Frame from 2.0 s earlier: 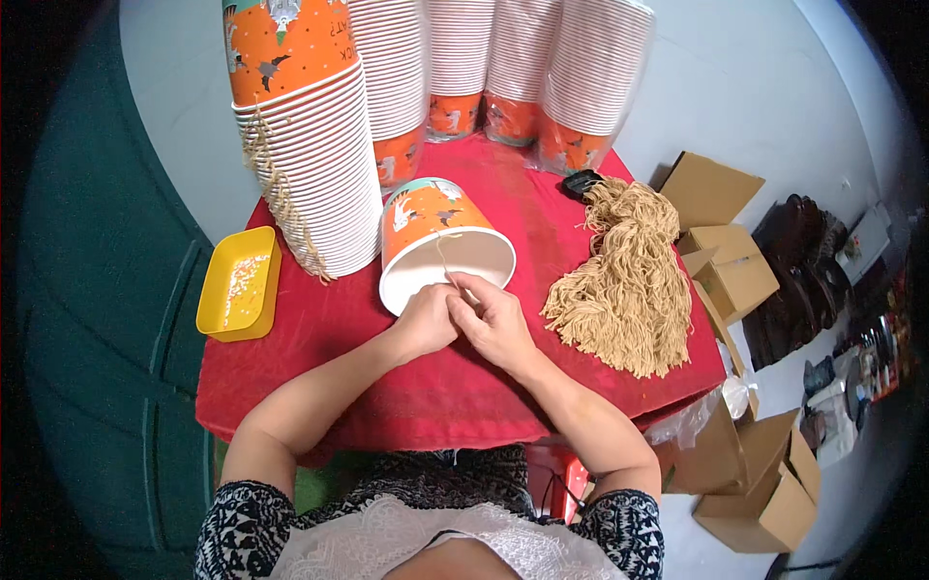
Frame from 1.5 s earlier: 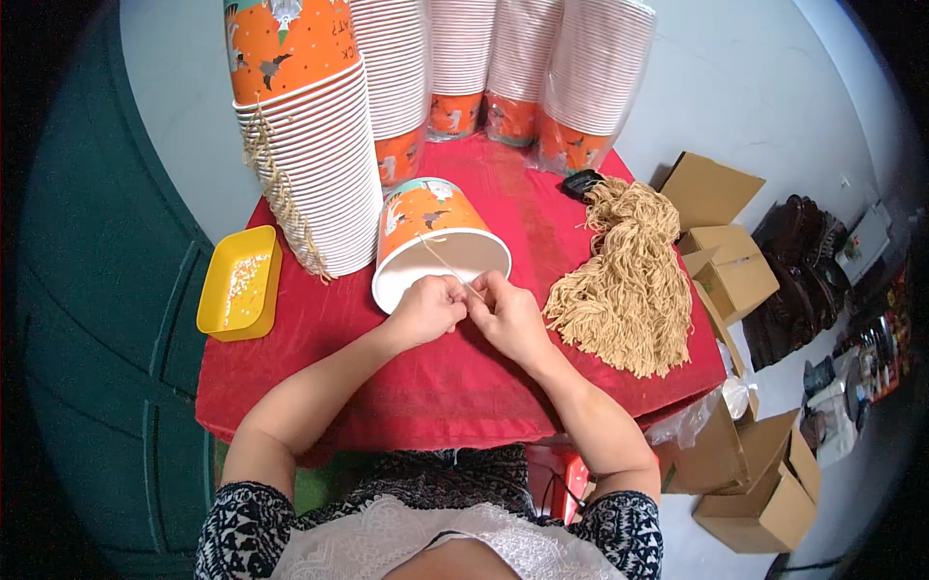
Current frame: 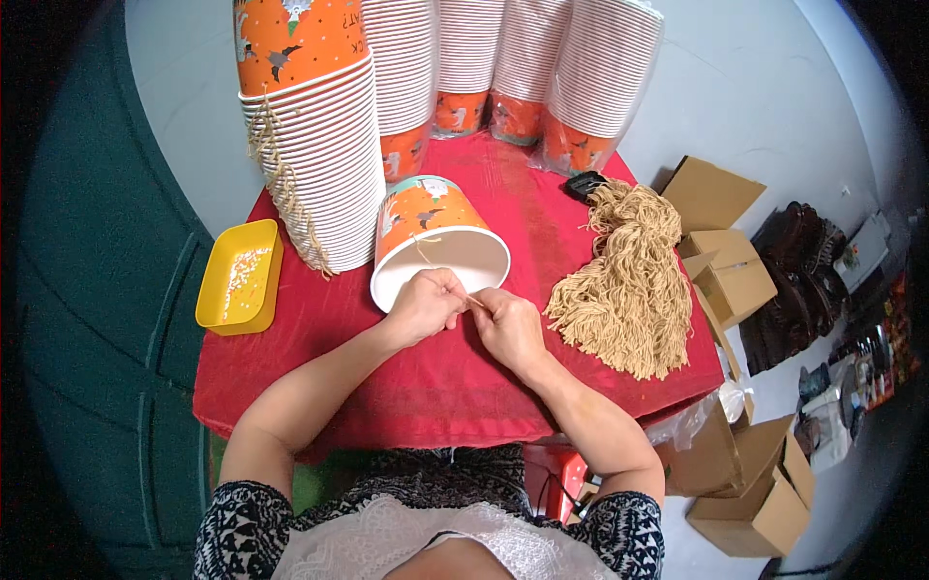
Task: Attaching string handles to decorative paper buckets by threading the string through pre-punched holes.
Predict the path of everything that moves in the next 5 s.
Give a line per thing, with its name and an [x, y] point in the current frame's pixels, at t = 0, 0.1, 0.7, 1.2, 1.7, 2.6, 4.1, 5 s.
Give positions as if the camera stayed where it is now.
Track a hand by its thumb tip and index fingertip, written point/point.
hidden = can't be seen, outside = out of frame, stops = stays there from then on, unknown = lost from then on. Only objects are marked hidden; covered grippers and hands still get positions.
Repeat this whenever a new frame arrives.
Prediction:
tan string handle: [443, 275] [443, 280] [447, 277] [453, 274] [452, 273] [460, 270] stops

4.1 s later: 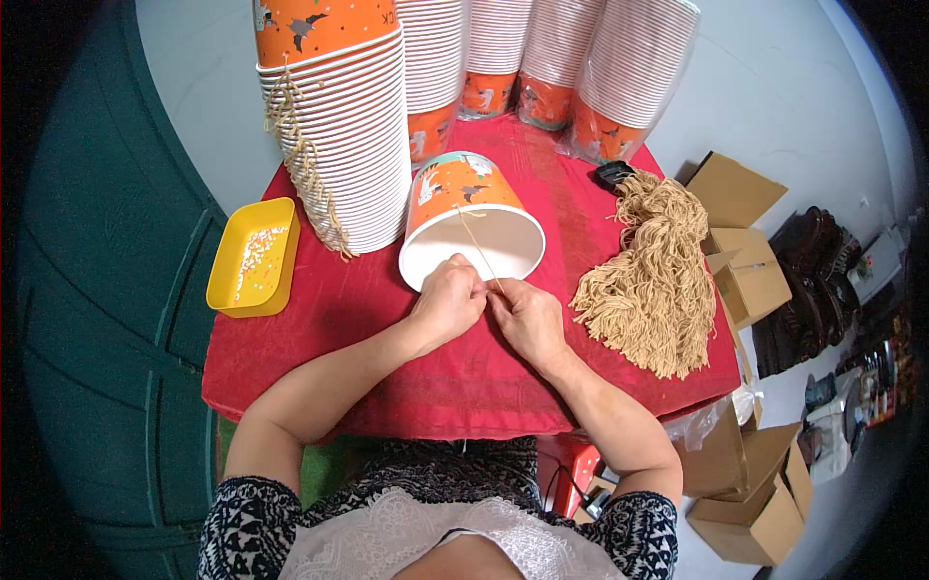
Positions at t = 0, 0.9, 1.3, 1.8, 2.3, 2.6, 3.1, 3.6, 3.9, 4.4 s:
orange Halloween paper bucket: [469, 217] [476, 215] [474, 215] [476, 215] [480, 215] [480, 218] [479, 216] [458, 219] [459, 214] [461, 171]
tan string handle: [482, 255] [486, 256] [487, 255] [487, 253] [491, 252] [489, 256] [489, 256] [475, 279] [475, 279] [466, 299]
left hand: [477, 294]/[473, 297] [478, 288]/[472, 290] [477, 298]/[477, 296] [476, 291]/[471, 294] [470, 295]/[466, 297] [470, 299]/[464, 298] [469, 298]/[466, 288] [454, 314]/[436, 317] [411, 301]/[380, 321] [343, 211]/[342, 175]
right hand: [493, 297]/[491, 285] [498, 292]/[496, 289] [497, 290]/[495, 291] [496, 296]/[496, 294] [502, 299]/[499, 294] [502, 302]/[500, 295] [502, 303]/[504, 295] [521, 281]/[526, 278] [517, 248]/[532, 235] [559, 228]/[554, 190]

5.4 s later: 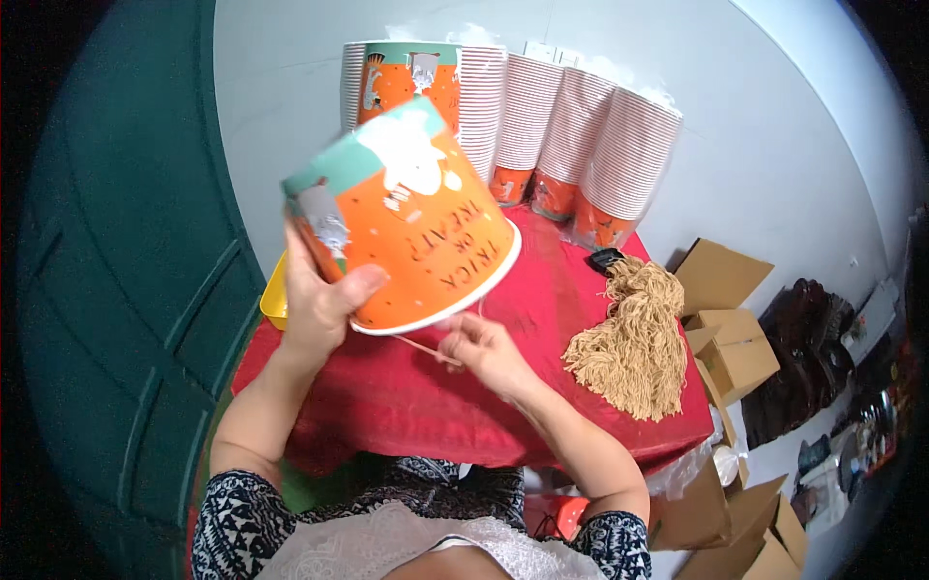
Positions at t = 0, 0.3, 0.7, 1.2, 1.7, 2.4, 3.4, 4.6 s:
orange Halloween paper bucket: [405, 217] [280, 153] [264, 52] [349, 22] [400, 27] [410, 68] [409, 76] [409, 76]
tan string handle: [443, 354] [351, 245] [277, 142] hidden hidden hidden hidden hidden
left hand: [375, 266]/[322, 181] [271, 183]/[193, 151] [275, 55]/[199, 55] [354, 15]/[300, 17] [421, 34]/[350, 2] [439, 82]/[352, 24] [435, 93]/[356, 32] [427, 38]/[378, 22]
right hand: [446, 336]/[435, 327] [480, 324]/[456, 321] [510, 317]/[494, 322] [521, 323]/[507, 329] [513, 330]/[502, 337] [513, 335]/[503, 340] stops

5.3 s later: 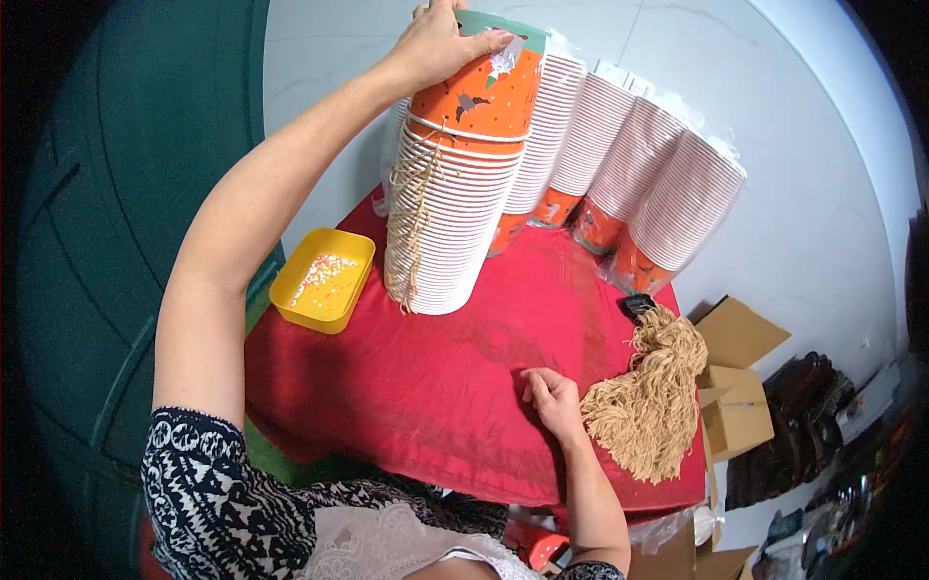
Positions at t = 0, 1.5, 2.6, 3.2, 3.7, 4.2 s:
left hand: [500, 39]/[451, 14] [500, 66]/[454, 29] [446, 124]/[436, 125] [454, 163]/[433, 152] [432, 152]/[426, 153] [457, 194]/[439, 179]

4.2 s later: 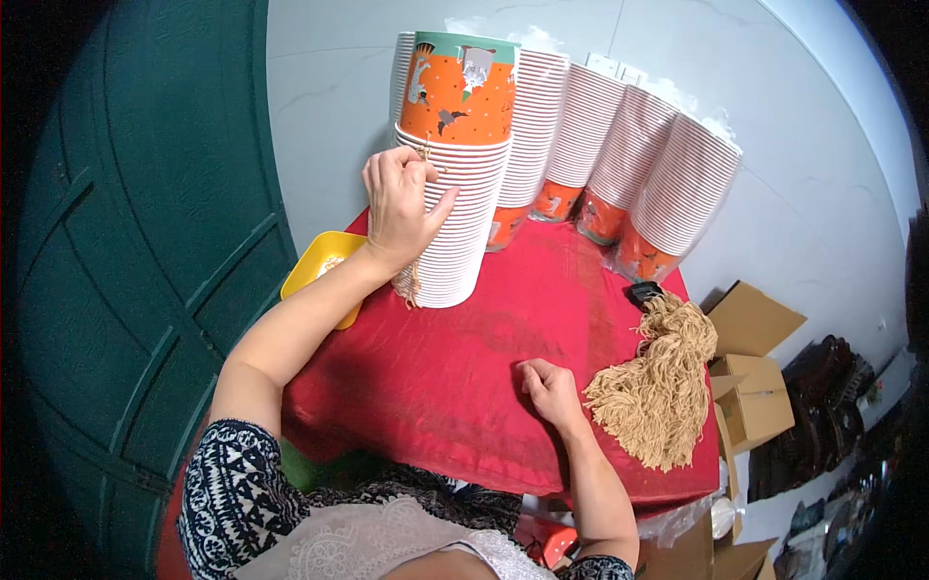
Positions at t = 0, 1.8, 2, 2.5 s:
left hand: [448, 189]/[429, 175] [451, 62]/[434, 29] [452, 40]/[458, 18] [441, 28]/[432, 17]

